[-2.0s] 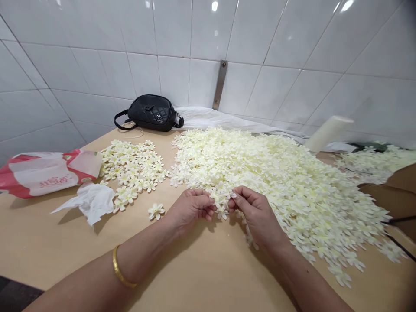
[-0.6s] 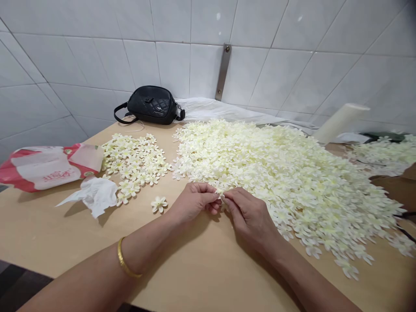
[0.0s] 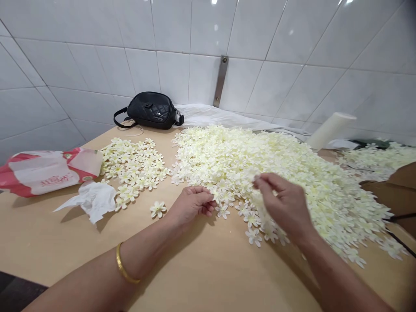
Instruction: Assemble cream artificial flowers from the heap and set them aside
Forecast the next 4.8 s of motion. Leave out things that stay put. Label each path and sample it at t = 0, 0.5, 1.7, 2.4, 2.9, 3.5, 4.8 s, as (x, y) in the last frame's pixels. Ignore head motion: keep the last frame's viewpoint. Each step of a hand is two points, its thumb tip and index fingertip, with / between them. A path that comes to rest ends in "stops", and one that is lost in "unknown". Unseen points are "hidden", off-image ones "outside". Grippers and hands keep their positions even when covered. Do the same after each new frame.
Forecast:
right hand: (260, 178)/(255, 184) (225, 198)/(219, 198) (226, 201)/(222, 213) (281, 157)/(279, 158) (225, 204)/(213, 200) (225, 203)/(215, 201) (227, 201)/(223, 207)

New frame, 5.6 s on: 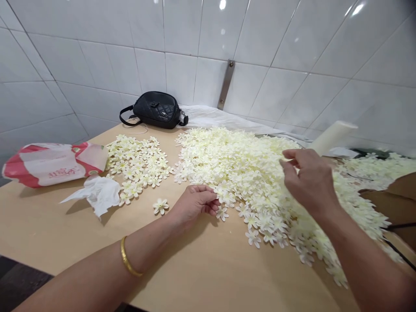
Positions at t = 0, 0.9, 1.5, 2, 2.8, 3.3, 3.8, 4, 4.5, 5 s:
left hand: (220, 196)/(217, 198) (225, 197)/(222, 202) (228, 200)/(226, 204) (226, 201)/(222, 205) (220, 194)/(215, 198) (220, 193)/(216, 197) (221, 198)/(218, 199) (221, 198)/(218, 198) (217, 194)/(213, 193) (217, 191)/(212, 192)
right hand: (283, 164)/(279, 160) (230, 202)/(221, 200) (232, 202)/(224, 208) (229, 202)/(223, 208) (260, 181)/(257, 183) (233, 190)/(227, 192) (227, 197)/(220, 203) (226, 196)/(221, 206) (233, 189)/(228, 196) (272, 162)/(268, 155)

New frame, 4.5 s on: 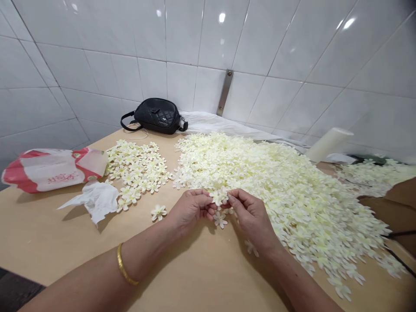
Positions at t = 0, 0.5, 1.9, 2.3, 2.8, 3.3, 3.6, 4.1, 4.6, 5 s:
cream artificial flower stack: (219, 198) (217, 198) (219, 208) (218, 204) (217, 202) (218, 201) (217, 200) (213, 201) (218, 201) (217, 201)
left hand: (215, 202)/(210, 201) (215, 198)/(209, 200) (222, 206)/(218, 208) (222, 207)/(216, 208) (218, 206)/(215, 207) (216, 207)/(211, 205) (213, 204)/(209, 203) (213, 204)/(210, 204) (215, 204)/(211, 203) (217, 202)/(211, 203)
right hand: (231, 197)/(226, 203) (268, 170)/(264, 162) (226, 208)/(218, 214) (225, 207)/(216, 212) (221, 205)/(214, 208) (226, 199)/(224, 202) (254, 185)/(249, 185) (219, 204)/(213, 202) (236, 196)/(231, 198) (267, 168)/(265, 156)

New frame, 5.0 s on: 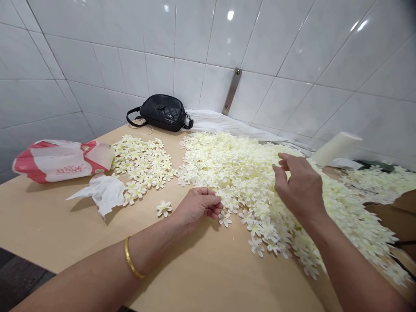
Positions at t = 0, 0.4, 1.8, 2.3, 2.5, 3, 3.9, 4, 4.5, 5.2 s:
cream artificial flower stack: (225, 198) (225, 201) (230, 200) (227, 199) (225, 199) (226, 199) (249, 176) (258, 165) hidden hidden
left hand: (224, 199)/(218, 200) (227, 203)/(224, 205) (228, 203)/(225, 204) (225, 199)/(222, 202) (227, 200)/(224, 205) (223, 201)/(222, 203) (246, 179)/(246, 181) (251, 166)/(251, 166) (198, 164)/(198, 167) (183, 247)/(192, 232)
right hand: (277, 168)/(275, 156) (233, 206)/(223, 205) (244, 193)/(231, 195) (239, 199)/(237, 199) (232, 207)/(225, 208) (248, 197)/(242, 201) (269, 196)/(263, 195) (272, 196)/(266, 196) (258, 207)/(254, 205) (243, 216)/(239, 215)

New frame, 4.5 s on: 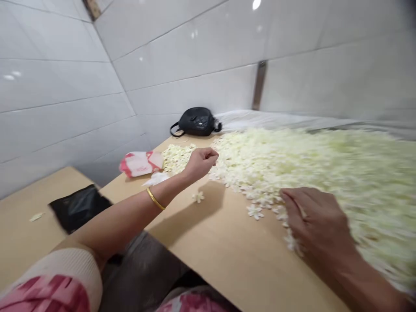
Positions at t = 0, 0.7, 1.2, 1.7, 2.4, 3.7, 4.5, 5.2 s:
cream artificial flower stack: (198, 197) (198, 197) (217, 208) (218, 209) (237, 228) (248, 240) (252, 239) (254, 197)
left hand: (217, 160)/(218, 163) (207, 224)/(214, 215) (216, 213)/(221, 201) (207, 229)/(222, 217) (228, 262)/(248, 245) (227, 262)/(245, 254) (259, 288)/(258, 261) (254, 195)/(257, 196)
right hand: (281, 199)/(278, 197) (264, 206)/(261, 206) (261, 208)/(258, 209) (256, 212)/(252, 214) (261, 267)/(233, 234) (279, 271)/(257, 242) (272, 250)/(255, 234) (264, 196)/(259, 201)

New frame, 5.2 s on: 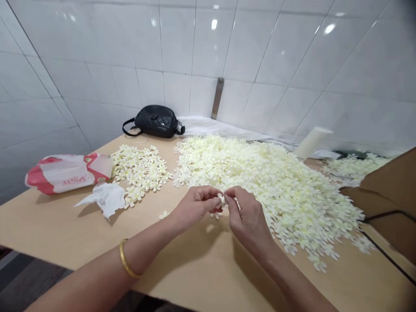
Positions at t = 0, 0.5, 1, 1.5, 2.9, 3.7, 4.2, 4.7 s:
cream artificial flower stack: (222, 200) (215, 188) (217, 193) (209, 189) (216, 191) (219, 195) (215, 189) (216, 193)
left hand: (223, 199)/(225, 200) (219, 184)/(215, 187) (220, 194)/(219, 195) (212, 189)/(210, 189) (214, 185)/(213, 189) (220, 191)/(217, 196) (221, 193)/(214, 193) (218, 191)/(213, 193)
right hand: (231, 199)/(226, 203) (220, 189)/(215, 188) (220, 193)/(218, 194) (216, 195)/(207, 187) (225, 184)/(222, 197) (228, 183)/(220, 190) (216, 190)/(215, 186) (218, 190)/(215, 189)

